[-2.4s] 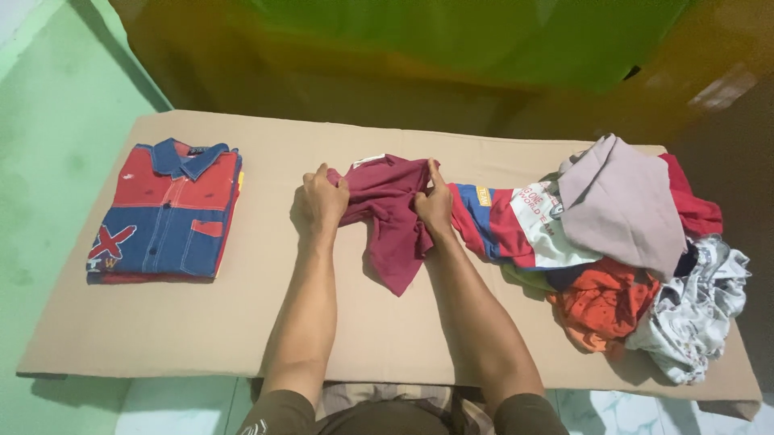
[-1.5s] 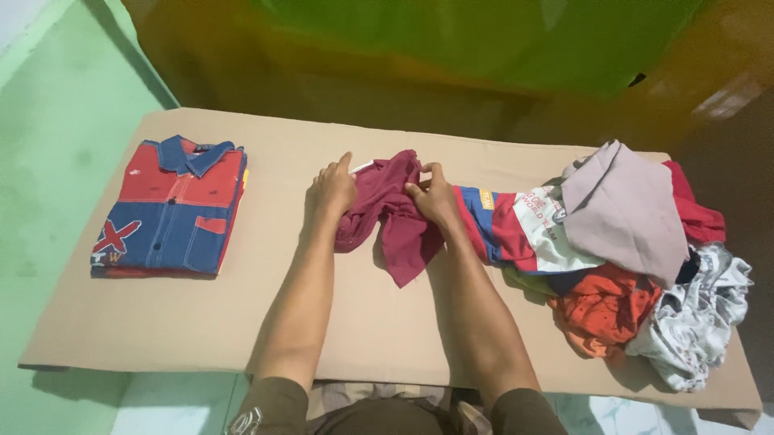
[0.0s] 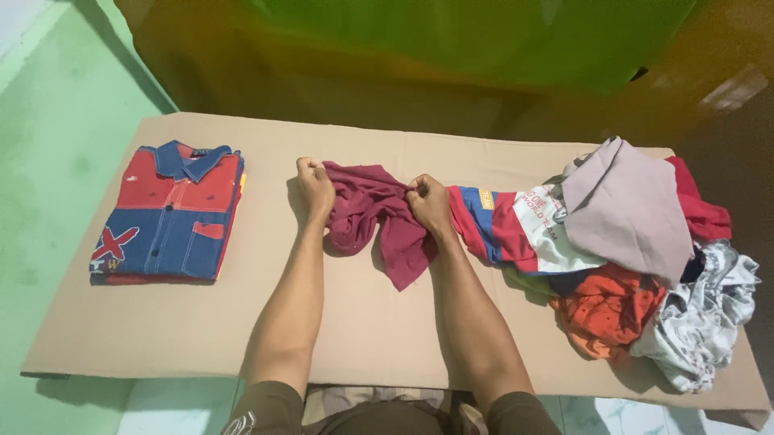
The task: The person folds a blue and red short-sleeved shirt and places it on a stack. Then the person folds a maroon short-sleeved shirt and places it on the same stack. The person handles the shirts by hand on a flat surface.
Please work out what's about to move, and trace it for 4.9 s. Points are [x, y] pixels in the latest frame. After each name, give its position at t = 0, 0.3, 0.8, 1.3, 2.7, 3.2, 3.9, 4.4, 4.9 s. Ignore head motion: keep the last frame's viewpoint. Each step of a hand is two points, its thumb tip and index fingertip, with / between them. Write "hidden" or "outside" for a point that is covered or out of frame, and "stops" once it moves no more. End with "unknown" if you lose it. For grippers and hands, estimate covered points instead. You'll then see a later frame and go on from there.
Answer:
left hand: [318, 169]/[318, 167] [343, 170]/[334, 166] [341, 169]/[335, 161] [339, 177]/[352, 149] [347, 174]/[326, 136] [339, 176]/[315, 135] [334, 175]/[315, 143] [341, 163]/[320, 157] [344, 161]/[341, 158]
right hand: [410, 193]/[408, 185] [411, 200]/[404, 180] [409, 200]/[401, 176] [409, 195]/[405, 173] [416, 192]/[413, 173] [421, 209]/[413, 205] [433, 202]/[433, 197] [414, 198]/[419, 190] [414, 194]/[416, 189]

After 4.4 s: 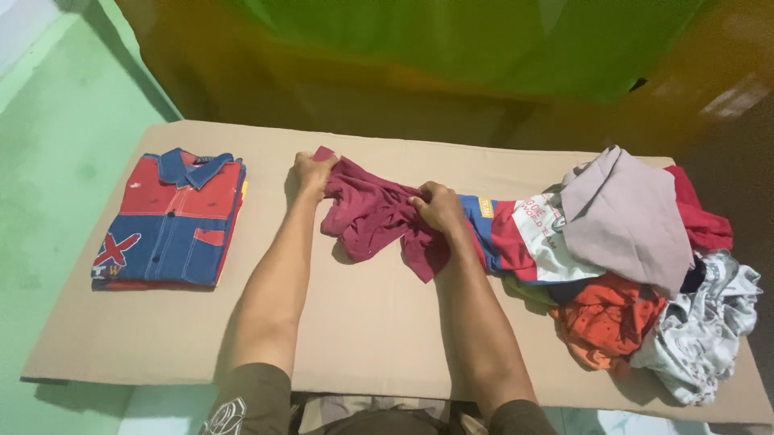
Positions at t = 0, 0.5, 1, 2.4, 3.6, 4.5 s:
maroon short-sleeved shirt: [381, 210] [379, 208] [380, 207] [379, 203] [364, 205] [361, 204]
left hand: [341, 164]/[320, 158] [344, 162]/[341, 159] [346, 163]/[339, 155] [327, 171]/[316, 168] [402, 180]/[403, 184] [411, 184]/[397, 170]
right hand: [414, 198]/[419, 191] [414, 195]/[415, 190] [422, 182]/[420, 180] [433, 187]/[435, 184] [429, 199]/[423, 192] [422, 192]/[429, 195]

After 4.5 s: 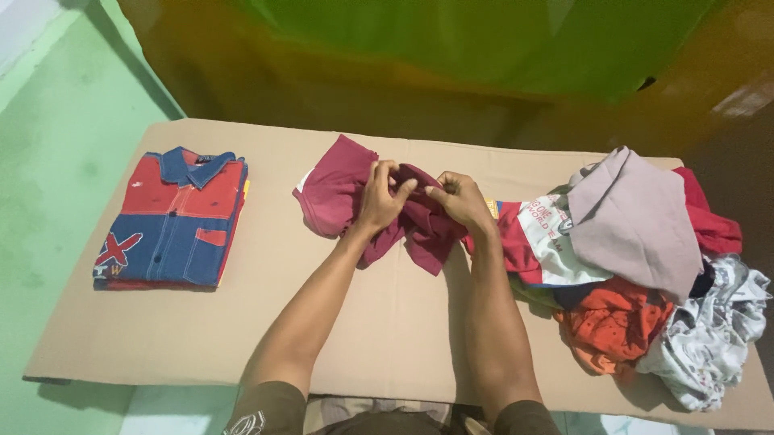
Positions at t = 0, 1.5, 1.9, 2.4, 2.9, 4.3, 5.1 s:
maroon short-sleeved shirt: [365, 203] [406, 214] [392, 207] [394, 196] [386, 197] [380, 194] [377, 200]
left hand: [415, 183]/[401, 169] [412, 196]/[416, 189] [334, 168]/[315, 160] [309, 145]/[310, 146] [295, 143]/[287, 135] [319, 207]/[328, 204] [311, 194]/[291, 201]
right hand: [427, 191]/[433, 194] [463, 194]/[482, 164] [463, 199]/[468, 196] [474, 177]/[473, 169] [472, 176]/[482, 159] [457, 209]/[447, 211] [439, 212]/[451, 203]

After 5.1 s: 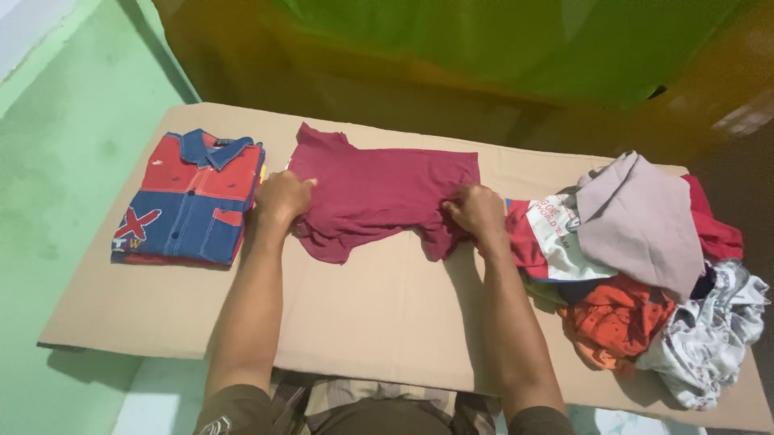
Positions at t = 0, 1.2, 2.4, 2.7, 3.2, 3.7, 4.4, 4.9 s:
left hand: [317, 184]/[297, 191] [281, 175]/[285, 168] [466, 240]/[463, 232] [465, 231]/[463, 230] [459, 243]/[468, 227] [471, 230]/[469, 231] [476, 263]/[486, 238] [472, 238]/[475, 232]
right hand: [443, 209]/[454, 201] [400, 211]/[405, 189] [468, 161]/[470, 157] [472, 150]/[473, 146] [457, 169]/[468, 147] [465, 171]/[478, 146] [476, 160]/[488, 139] [459, 161]/[467, 145]

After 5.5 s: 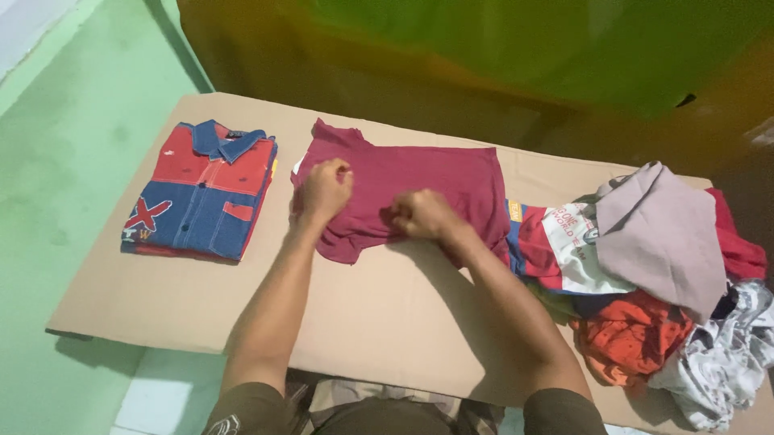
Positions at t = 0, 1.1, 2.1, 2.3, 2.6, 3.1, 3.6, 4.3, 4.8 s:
maroon short-sleeved shirt: [393, 187] [402, 198] [406, 200] [403, 200] [402, 200] [400, 199] [395, 196] [395, 203] [392, 204]
left hand: [351, 176]/[352, 172] [334, 187]/[339, 177] [313, 181]/[310, 180] [304, 174]/[306, 177] [303, 174]/[301, 173] [328, 184]/[327, 174] [394, 243]/[394, 237] [415, 250]/[417, 250] [437, 256]/[442, 246]
right hand: [395, 222]/[394, 213] [361, 248]/[349, 248] [322, 252]/[321, 245] [317, 256]/[313, 248] [312, 259]/[309, 256] [345, 233]/[341, 227] [425, 249]/[422, 238] [447, 243]/[444, 241] [468, 257]/[468, 251]

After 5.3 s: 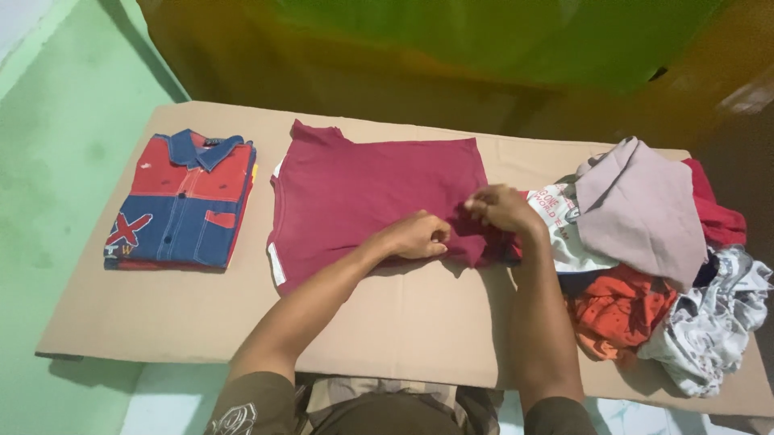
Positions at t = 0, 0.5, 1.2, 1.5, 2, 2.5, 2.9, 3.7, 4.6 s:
left hand: [444, 252]/[445, 247] [474, 280]/[484, 250] [395, 185]/[383, 161] [372, 172]/[357, 154] [326, 150]/[313, 136] [309, 137]/[308, 136] [312, 123]/[306, 114] [349, 136]/[349, 129] [349, 158]/[326, 140]
right hand: [470, 211]/[468, 210] [479, 202]/[493, 204] [443, 194]/[449, 164] [403, 180]/[415, 155] [396, 172]/[412, 151] [380, 179]/[393, 152] [380, 180]/[393, 154] [381, 180]/[393, 154] [383, 178]/[404, 152]

